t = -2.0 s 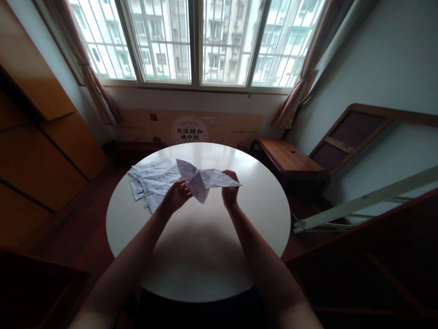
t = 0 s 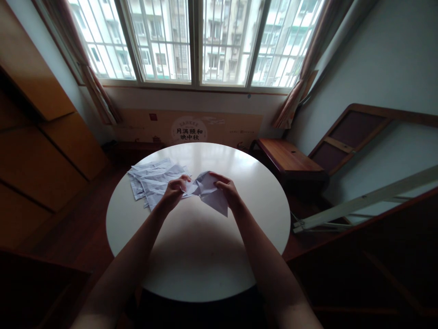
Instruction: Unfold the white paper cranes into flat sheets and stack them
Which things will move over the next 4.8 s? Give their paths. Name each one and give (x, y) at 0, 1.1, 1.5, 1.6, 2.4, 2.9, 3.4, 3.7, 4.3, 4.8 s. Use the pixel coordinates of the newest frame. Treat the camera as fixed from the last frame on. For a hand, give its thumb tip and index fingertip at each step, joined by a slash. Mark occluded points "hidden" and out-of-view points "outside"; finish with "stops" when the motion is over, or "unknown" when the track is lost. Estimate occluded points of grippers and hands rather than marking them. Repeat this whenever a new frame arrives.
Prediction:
white origami crane paper: (205, 188) (204, 194) (204, 200) (204, 200) (196, 179) (200, 180) (201, 182) (204, 183) (205, 185) (194, 176)
left hand: (190, 191)/(183, 192) (190, 188)/(191, 180) (190, 184)/(196, 187) (194, 189)/(195, 191) (185, 176)/(186, 172) (187, 179)/(187, 175) (185, 181)/(185, 180) (183, 177)/(185, 179) (190, 180)/(187, 176) (174, 175)/(174, 174)
right hand: (214, 184)/(209, 174) (213, 187)/(208, 174) (212, 190)/(204, 182) (212, 190)/(204, 182) (218, 178)/(212, 176) (219, 180)/(210, 178) (216, 174)/(214, 177) (217, 175)/(218, 177) (221, 175)/(222, 178) (217, 176)/(217, 179)

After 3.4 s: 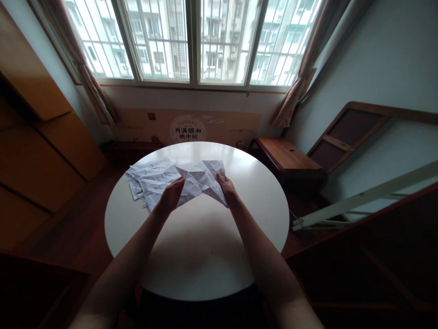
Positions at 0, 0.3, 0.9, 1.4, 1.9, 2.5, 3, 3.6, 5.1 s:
white origami crane paper: (200, 181) (204, 182) (204, 184) (193, 175) (160, 182) (163, 180) (162, 179) (154, 170) (152, 173)
left hand: (184, 181)/(185, 180) (182, 176)/(184, 178) (189, 180)/(186, 175) (173, 175)/(173, 174) (142, 173)/(132, 165) (178, 184)/(174, 176) (181, 197)/(183, 184) (168, 184)/(164, 175) (198, 203)/(197, 188)
right hand: (216, 173)/(213, 176) (216, 174)/(218, 176) (221, 174)/(221, 177) (216, 175)/(216, 178) (214, 180)/(215, 178) (213, 182)/(212, 182) (213, 184)/(212, 183) (212, 187)/(210, 185) (217, 187)/(224, 179)

